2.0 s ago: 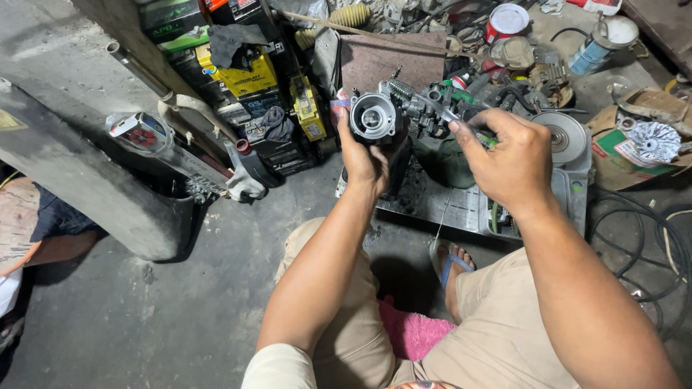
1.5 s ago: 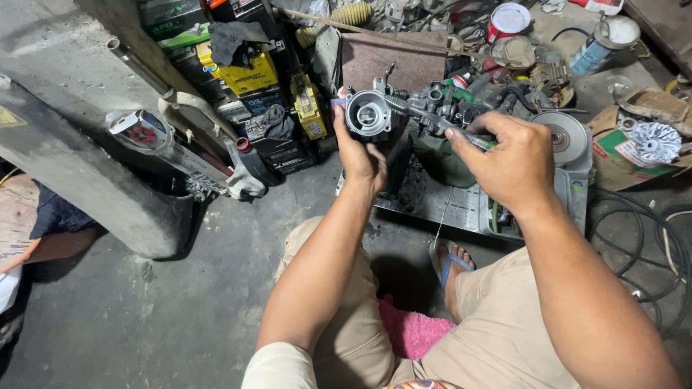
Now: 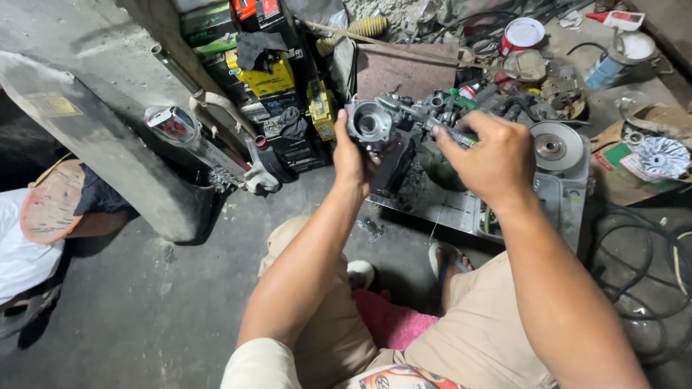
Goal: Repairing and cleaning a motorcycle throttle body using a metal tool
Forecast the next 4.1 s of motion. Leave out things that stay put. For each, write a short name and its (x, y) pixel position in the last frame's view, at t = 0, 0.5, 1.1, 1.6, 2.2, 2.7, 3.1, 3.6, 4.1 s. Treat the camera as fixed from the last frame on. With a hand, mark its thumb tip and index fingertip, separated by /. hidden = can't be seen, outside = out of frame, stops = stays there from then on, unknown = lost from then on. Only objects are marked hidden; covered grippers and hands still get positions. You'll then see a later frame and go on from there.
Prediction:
silver carburetor body: (371, 123) (352, 122) (369, 125) (363, 123) (359, 125) stops
gray and green toothbrush: (428, 120) (432, 111) (410, 116) (400, 142) (431, 130) (430, 128) (432, 127) (431, 130) (434, 123)
left hand: (345, 111)/(369, 125) (323, 108)/(351, 123) (339, 102)/(368, 121) (335, 102)/(361, 119) (330, 113)/(352, 124) (328, 116)/(355, 130) (335, 115)/(360, 127) (334, 116)/(361, 124) (331, 116)/(358, 130)
right hand: (437, 132)/(460, 134) (447, 122)/(462, 121) (428, 126)/(433, 122) (424, 150)/(430, 141) (450, 141)/(462, 129) (454, 138)/(462, 131) (456, 136)/(465, 130) (454, 139)/(465, 134) (460, 133)/(472, 131)

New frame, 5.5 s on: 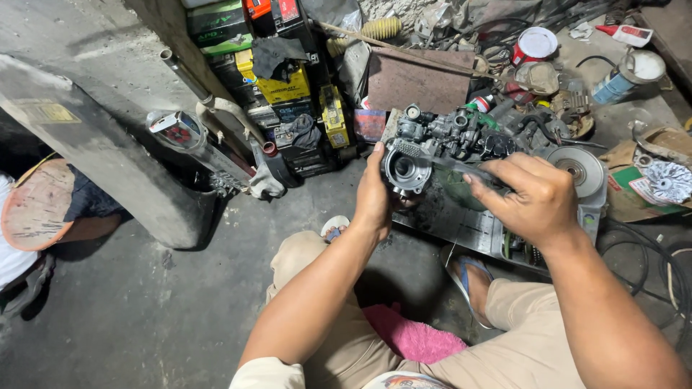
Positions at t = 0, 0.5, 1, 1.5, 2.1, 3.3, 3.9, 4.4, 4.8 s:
silver carburetor body: (408, 168) (392, 159) (404, 166) (380, 154) (396, 160) (379, 152) (408, 165) (389, 153) (376, 148)
gray and green toothbrush: (444, 162) (454, 157) (451, 159) (454, 160) (454, 158) (454, 165) (441, 174) (458, 161) (456, 161)
left hand: (380, 144)/(401, 150) (363, 139)/(390, 149) (375, 144)/(398, 150) (351, 137)/(377, 145) (364, 143)/(387, 142) (346, 138)/(370, 138) (375, 146)/(384, 153) (355, 138)/(376, 139) (343, 134)/(367, 135)
right hand: (470, 175)/(483, 171) (479, 171)/(494, 171) (474, 172)/(488, 170) (476, 175)/(491, 171) (477, 173)/(490, 171) (475, 179)/(490, 176) (460, 187)/(473, 184) (476, 176)/(488, 173) (478, 177)/(490, 175)

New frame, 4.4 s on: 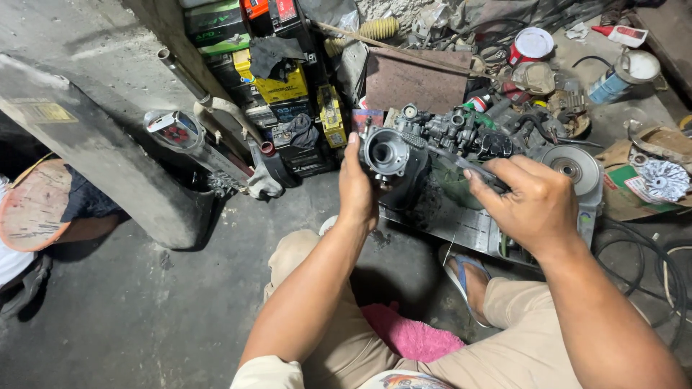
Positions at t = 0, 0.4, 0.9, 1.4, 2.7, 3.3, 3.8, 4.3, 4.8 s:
silver carburetor body: (386, 151) (373, 147) (371, 146) (375, 150) (351, 165) (386, 168) (376, 157) (393, 160) (386, 155)
gray and green toothbrush: (454, 159) (452, 159) (444, 172) (450, 163) (443, 169) (437, 203) (433, 171) (434, 187) (445, 168)
left hand: (352, 136)/(372, 138) (339, 133)/(363, 134) (339, 133)/(362, 139) (343, 133)/(366, 135) (322, 159)/(371, 128) (352, 155)/(367, 144) (350, 145)/(382, 140) (362, 145)/(383, 145) (355, 144)/(379, 162)
right hand: (472, 174)/(483, 171) (473, 174)/(486, 172) (464, 183)/(477, 180) (471, 175)/(484, 175) (469, 182)/(480, 179) (460, 212)/(473, 217) (459, 188)/(464, 183) (451, 201)/(462, 196) (466, 187)/(478, 186)

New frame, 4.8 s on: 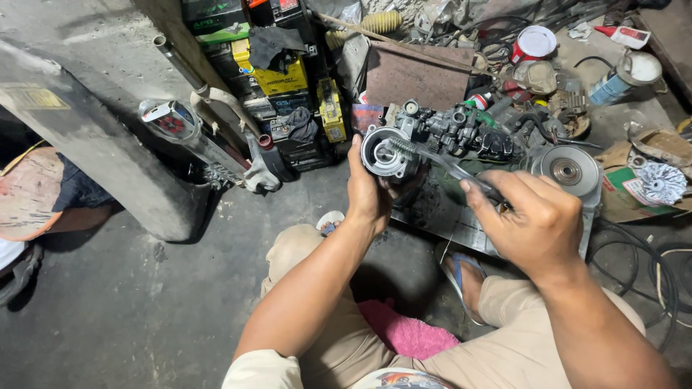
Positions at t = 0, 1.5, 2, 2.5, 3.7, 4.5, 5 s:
silver carburetor body: (387, 150) (396, 151) (392, 149) (374, 148) (392, 154) (361, 154) (359, 150)
gray and green toothbrush: (448, 165) (457, 173) (444, 187) (454, 174) (450, 176) (444, 171) (441, 175)
left hand: (356, 139)/(380, 157) (360, 141)/(374, 141) (357, 140)/(367, 141) (348, 136)/(378, 130) (361, 138)/(368, 137) (336, 141)/(391, 124) (331, 147)/(401, 128)
right hand: (469, 184)/(481, 184) (483, 184)/(500, 182) (458, 204)/(471, 204) (479, 191)/(490, 189) (475, 190)/(473, 179) (469, 195)/(475, 189) (467, 197)/(471, 192)

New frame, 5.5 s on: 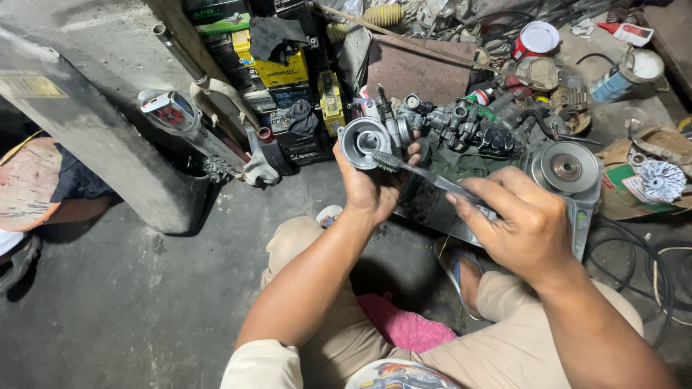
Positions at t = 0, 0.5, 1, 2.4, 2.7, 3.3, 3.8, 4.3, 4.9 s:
silver carburetor body: (369, 139) (373, 142) (370, 138) (377, 138) (379, 135) (379, 135) (382, 139) (396, 148) (400, 150)
gray and green toothbrush: (430, 177) (431, 186) (430, 188) (453, 159) (446, 165) (465, 148) (457, 156) (455, 156) (447, 159)
left hand: (345, 134)/(397, 119) (340, 132)/(380, 124) (333, 132)/(362, 115) (342, 128)/(360, 120) (347, 128)/(352, 124) (348, 128)/(350, 124) (349, 125)/(365, 124) (366, 130)/(375, 137) (374, 128)/(386, 142)
right hand: (453, 197)/(462, 186) (458, 204)/(466, 189) (454, 205)/(460, 189) (476, 177)/(483, 171) (469, 181)/(477, 174) (484, 168)/(495, 164) (475, 175)/(484, 169) (474, 177)/(481, 170) (468, 181)/(476, 171)

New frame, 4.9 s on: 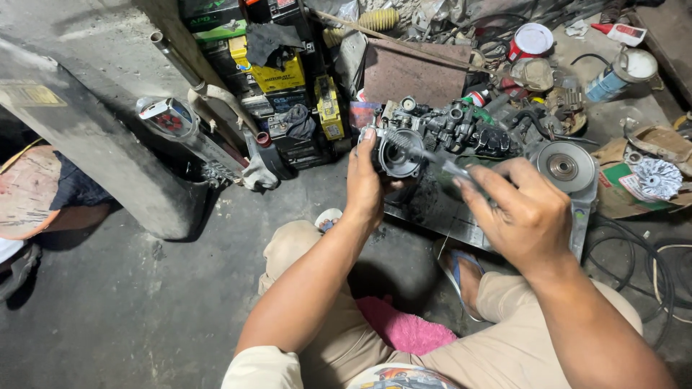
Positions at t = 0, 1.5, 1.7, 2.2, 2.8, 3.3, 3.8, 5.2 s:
silver carburetor body: (397, 152) (374, 140) (374, 139) (376, 139) (400, 152) (388, 144) stops
gray and green toothbrush: (442, 161) (452, 166) (451, 172) (440, 182) (432, 171) (455, 162) (430, 184) (432, 186)
left hand: (370, 132)/(382, 145) (342, 125)/(366, 147) (342, 125)/(365, 143) (344, 124)/(365, 140) (371, 131)/(392, 139) (357, 126)/(378, 134) stops
right hand: (464, 182)/(472, 172) (473, 184)/(483, 177) (470, 188)/(481, 179) (458, 198)/(466, 187) (455, 190)/(461, 177) (474, 182)/(485, 179) (452, 200)/(461, 190) (450, 203)/(459, 197)

